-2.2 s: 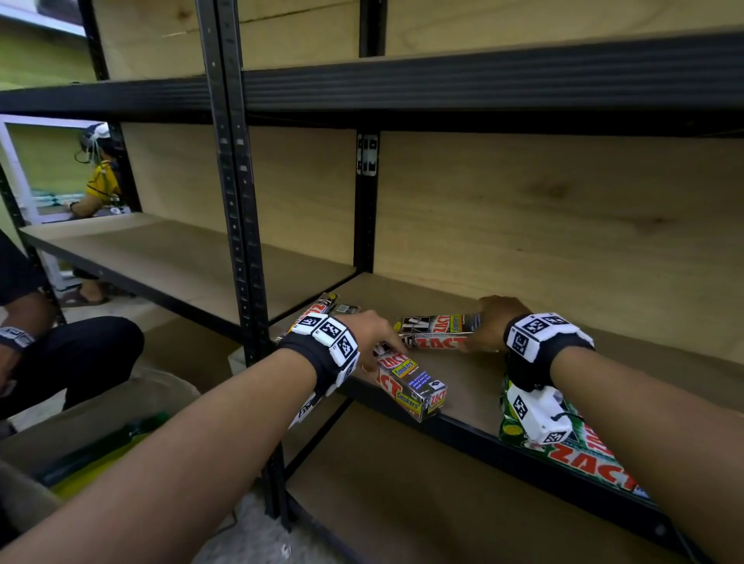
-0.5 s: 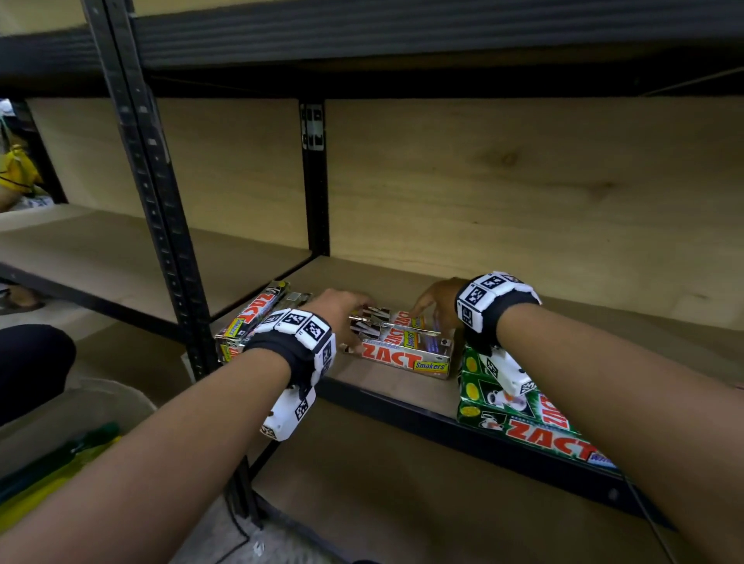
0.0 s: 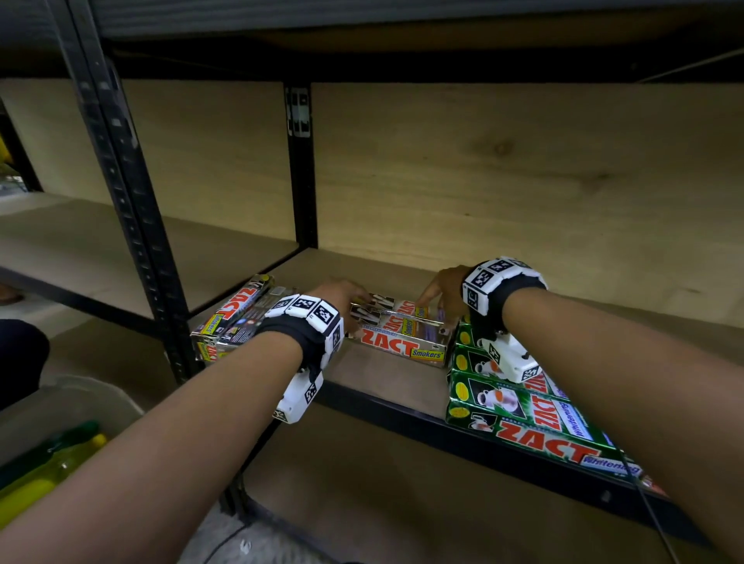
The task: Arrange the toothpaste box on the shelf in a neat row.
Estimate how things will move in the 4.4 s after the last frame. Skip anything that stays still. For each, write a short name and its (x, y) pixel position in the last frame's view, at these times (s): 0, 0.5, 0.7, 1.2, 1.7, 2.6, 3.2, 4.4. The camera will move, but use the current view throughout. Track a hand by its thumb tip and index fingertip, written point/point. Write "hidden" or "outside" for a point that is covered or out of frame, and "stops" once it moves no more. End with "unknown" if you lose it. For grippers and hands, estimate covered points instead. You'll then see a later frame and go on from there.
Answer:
Zact Smokers toothpaste box: (407, 310) (407, 309) (408, 308) (408, 306) (387, 306) (403, 309) stops
Zact Smokers toothpaste box: (252, 320) (252, 320) (252, 320) (252, 320) (248, 326) (241, 337) (274, 344) (377, 357)
Zact Smokers toothpaste box: (231, 312) (231, 312) (231, 312) (231, 312) (231, 312) (217, 312) (227, 310) (285, 268)
left hand: (352, 331)/(366, 297) (376, 343)/(370, 301) (378, 337)/(370, 302) (383, 340)/(373, 303) (337, 308)/(334, 285) (217, 331)/(202, 321) (236, 337)/(209, 330) (284, 289)/(283, 293)
right hand: (451, 326)/(427, 307) (445, 313)/(443, 294) (442, 322)/(446, 299) (448, 318)/(447, 303) (406, 313)/(389, 299) (240, 393)/(255, 336) (305, 357)/(291, 342) (418, 363)/(410, 333)

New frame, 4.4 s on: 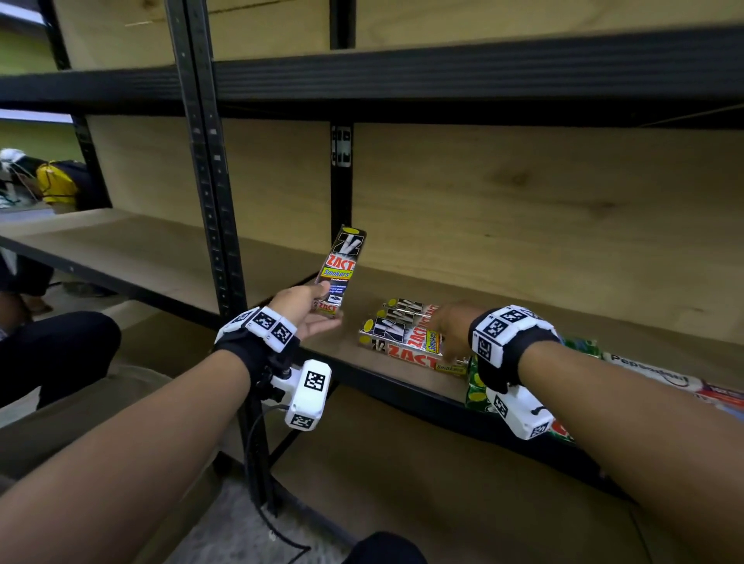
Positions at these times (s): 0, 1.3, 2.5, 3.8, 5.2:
Zact Smokers toothpaste box: (409, 347) hidden (420, 336) stops
Zact Smokers toothpaste box: (338, 271) (397, 333) (417, 368) (412, 367) (406, 366)
left hand: (335, 289)/(332, 294) (371, 326)/(362, 290) (406, 380)/(428, 344) (424, 370)/(432, 347) (571, 378)/(548, 380)
right hand: (443, 357)/(436, 333) (425, 359)/(417, 328) (490, 414)/(484, 355) (493, 342)/(491, 327) (648, 410)/(648, 407)

